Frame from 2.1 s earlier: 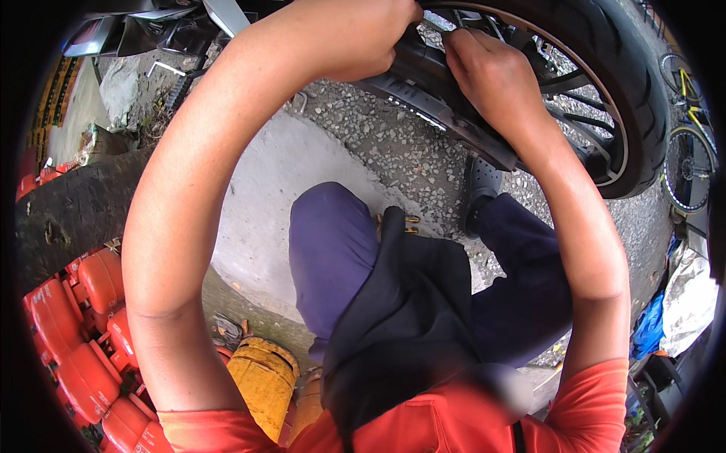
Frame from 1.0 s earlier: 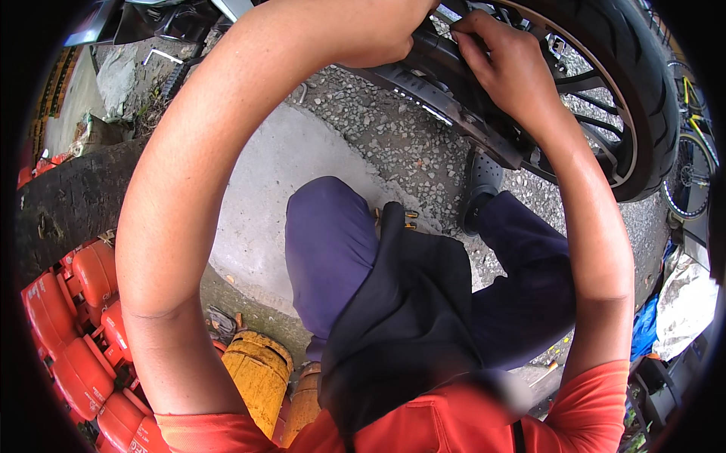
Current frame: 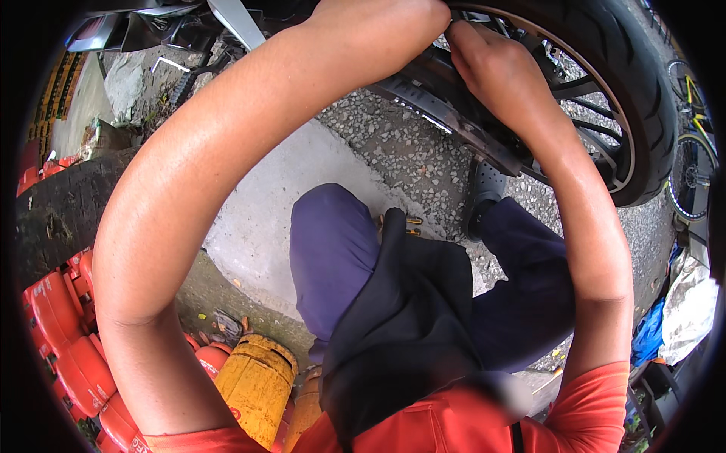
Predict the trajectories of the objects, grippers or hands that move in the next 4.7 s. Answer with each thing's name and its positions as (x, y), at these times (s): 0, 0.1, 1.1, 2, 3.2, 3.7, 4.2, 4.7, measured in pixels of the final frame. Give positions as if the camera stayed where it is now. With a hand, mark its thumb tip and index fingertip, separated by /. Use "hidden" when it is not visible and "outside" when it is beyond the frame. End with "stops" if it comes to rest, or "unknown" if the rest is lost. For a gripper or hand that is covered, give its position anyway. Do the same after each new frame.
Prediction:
black cable tie: hidden hidden (466, 87) (464, 80) (455, 74) stops
right hand: (454, 52)/(457, 41) (453, 54)/(455, 42) (459, 51)/(457, 37) (457, 41)/(458, 32) (449, 35)/(441, 23) (447, 46)/(441, 39) (448, 52)/(437, 45) (450, 50)/(439, 47)

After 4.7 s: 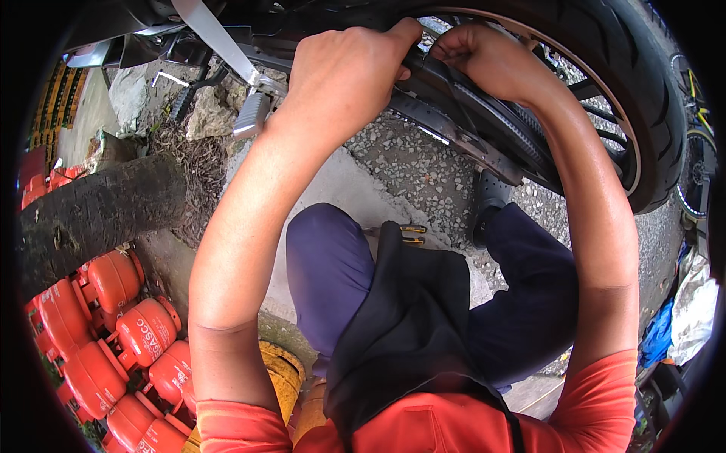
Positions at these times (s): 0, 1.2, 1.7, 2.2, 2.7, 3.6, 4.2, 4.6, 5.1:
right hand: (444, 60)/(433, 57) (442, 53)/(434, 45) (444, 40)/(437, 32) (443, 49)/(438, 38) (449, 56)/(446, 52) (451, 48)/(447, 41) (438, 53)/(437, 39) (437, 44)/(437, 38) (442, 46)/(439, 43)

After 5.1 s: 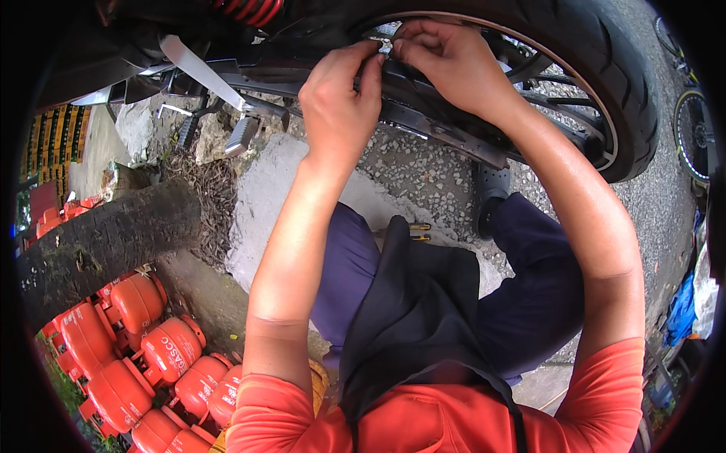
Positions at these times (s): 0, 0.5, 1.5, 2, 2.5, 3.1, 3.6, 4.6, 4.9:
yellow and black handled pliers: (414, 232) (414, 232) (424, 229) (471, 94) (439, 69) (442, 70) (436, 70) (422, 72) (427, 71)
black cable tie: (404, 75) (403, 72) (404, 75) (405, 59) (398, 65) (404, 72) (412, 80) hidden hidden
left hand: (376, 58)/(374, 46) (376, 55)/(374, 43) (380, 52)/(374, 41) (381, 54)/(377, 45) (379, 56)/(377, 44) (387, 62)/(386, 52) (396, 63)/(387, 54) stops
right hand: (400, 49)/(399, 47) (410, 47)/(411, 43) (438, 248)/(443, 228) (482, 135)/(499, 127) (454, 103)/(471, 92) (456, 106)/(476, 93) (452, 103)/(476, 76) (452, 102)/(461, 64) (441, 94)/(465, 72)

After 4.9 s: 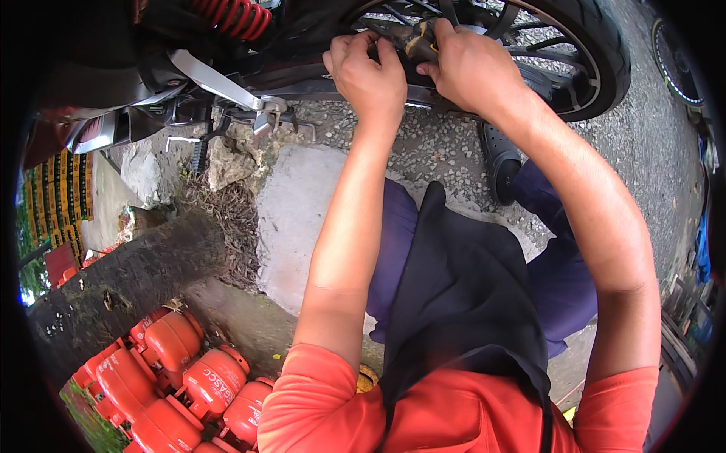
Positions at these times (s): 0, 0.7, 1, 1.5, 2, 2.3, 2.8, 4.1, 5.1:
yellow and black handled pliers: (415, 42) (430, 120) (434, 150) (438, 194) stops
black cable tie: hidden (409, 56) (387, 49) (379, 42) (390, 53) (390, 55) (389, 57) (393, 55) (405, 58)
left hand: (386, 42)/(378, 39) (384, 38)/(379, 31) (373, 38)/(371, 31) (373, 39)/(363, 31) (370, 37)/(362, 32) (368, 41)/(364, 36) (364, 42)/(360, 37) (365, 41)/(364, 36) (378, 50)/(369, 39)
right hand: (432, 64)/(447, 40) (434, 214)/(431, 197) (409, 87)/(403, 72) (383, 33)/(381, 31) (390, 39)/(394, 38) (400, 49)/(397, 39) (387, 41)/(383, 37) (387, 39)/(383, 42) (393, 37)/(379, 45)

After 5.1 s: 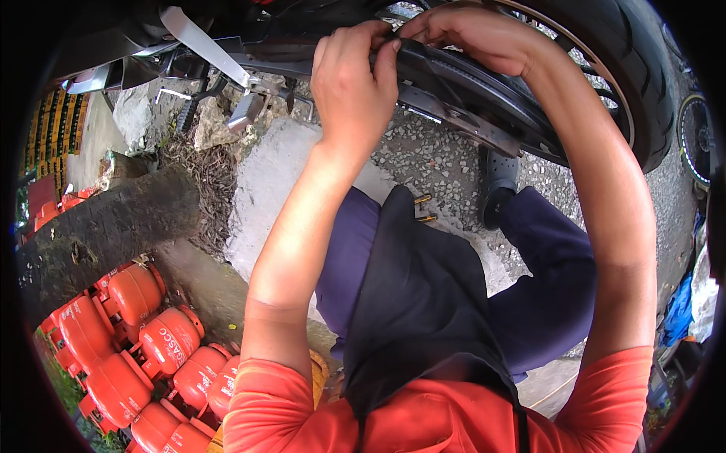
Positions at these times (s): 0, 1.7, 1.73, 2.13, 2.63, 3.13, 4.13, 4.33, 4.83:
left hand: (401, 46)/(394, 32) (472, 113)/(452, 67) (473, 114)/(453, 67) (471, 111)/(451, 62) stops
right hand: (423, 34)/(403, 39) (418, 50)/(408, 47) (420, 50)/(410, 47) (422, 48)/(412, 49) (426, 51)/(407, 44) stops

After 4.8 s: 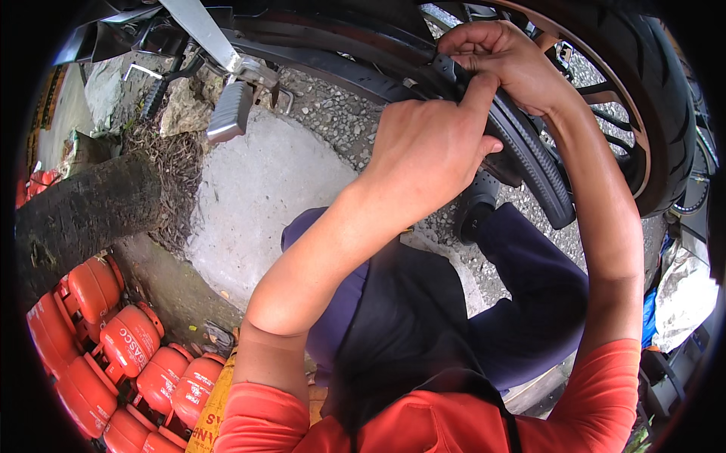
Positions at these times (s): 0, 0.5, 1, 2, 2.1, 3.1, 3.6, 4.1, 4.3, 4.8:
black cable tie: (459, 74) (458, 76) (460, 76) (460, 76) (461, 76) (459, 75) (460, 78) (455, 77) (460, 94) (457, 90)
left hand: (492, 143)/(481, 82) (491, 144)/(480, 85) (490, 144)/(481, 84) (491, 145)/(482, 89) (491, 146)/(482, 90) (492, 145)/(481, 83) (422, 66)/(408, 40) (423, 42)/(421, 35) stops

